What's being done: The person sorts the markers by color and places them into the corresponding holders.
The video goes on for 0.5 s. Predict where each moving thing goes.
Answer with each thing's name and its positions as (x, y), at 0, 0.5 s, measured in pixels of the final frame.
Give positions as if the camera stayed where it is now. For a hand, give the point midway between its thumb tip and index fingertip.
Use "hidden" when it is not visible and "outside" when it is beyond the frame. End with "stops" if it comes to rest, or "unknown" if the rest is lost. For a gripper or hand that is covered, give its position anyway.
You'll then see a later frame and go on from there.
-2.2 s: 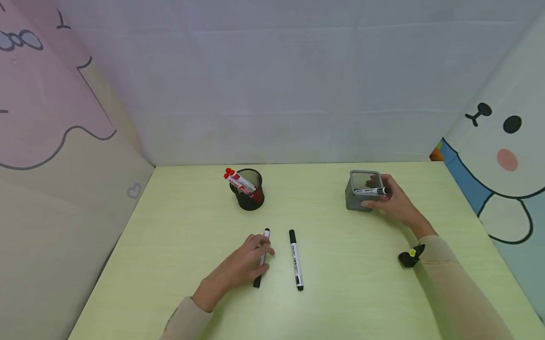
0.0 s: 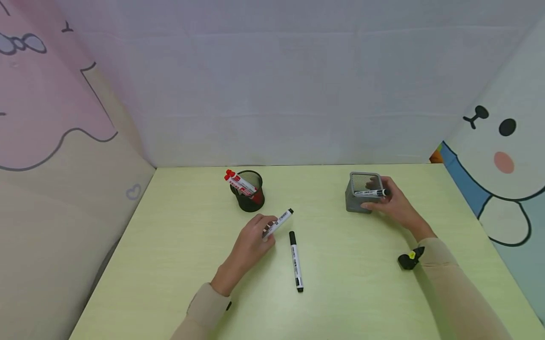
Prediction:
white marker with black cap: (276, 226) (287, 217)
left hand: (274, 228) (287, 219)

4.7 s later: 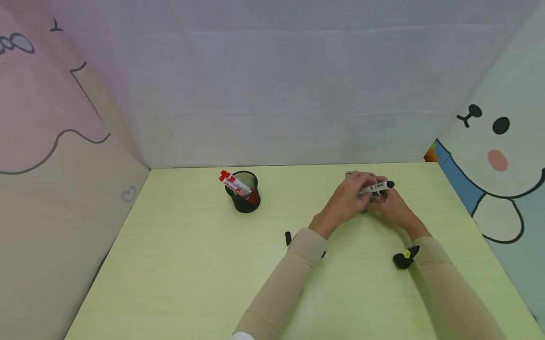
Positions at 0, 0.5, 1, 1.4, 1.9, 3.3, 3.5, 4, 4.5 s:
white marker with black cap: (374, 188) (371, 191) (365, 193) stops
left hand: (371, 190) (371, 192) (370, 192) (369, 192) (362, 191) (330, 215) (326, 219) (315, 229) (305, 239)

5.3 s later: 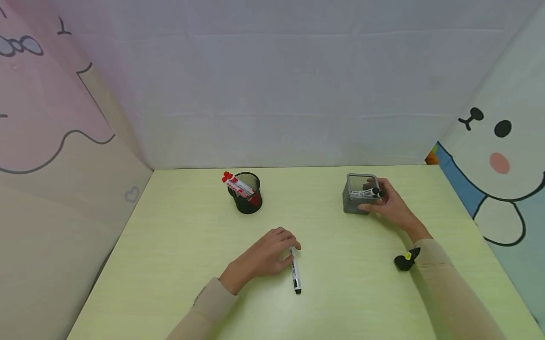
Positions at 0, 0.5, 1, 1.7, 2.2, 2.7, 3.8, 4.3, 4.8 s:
white marker with black cap: (294, 263) (294, 263) (295, 263) (297, 264) (301, 264) (301, 263) (309, 238) (311, 225) (319, 214)
left hand: (295, 254) (291, 261) (293, 262) (296, 262) (295, 262) (294, 261) (300, 241) (304, 229) (312, 218)

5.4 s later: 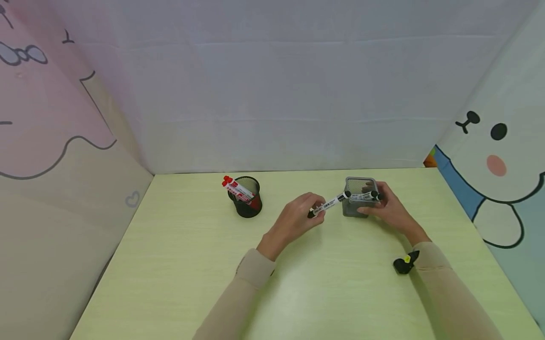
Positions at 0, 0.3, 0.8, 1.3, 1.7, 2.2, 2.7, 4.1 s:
white marker with black cap: (329, 205) (335, 201) (343, 193) (351, 187) (359, 183) (368, 179) (374, 180) (370, 193)
left hand: (322, 210) (327, 204) (336, 196) (345, 190) (353, 186) (363, 181) (371, 181) (366, 196)

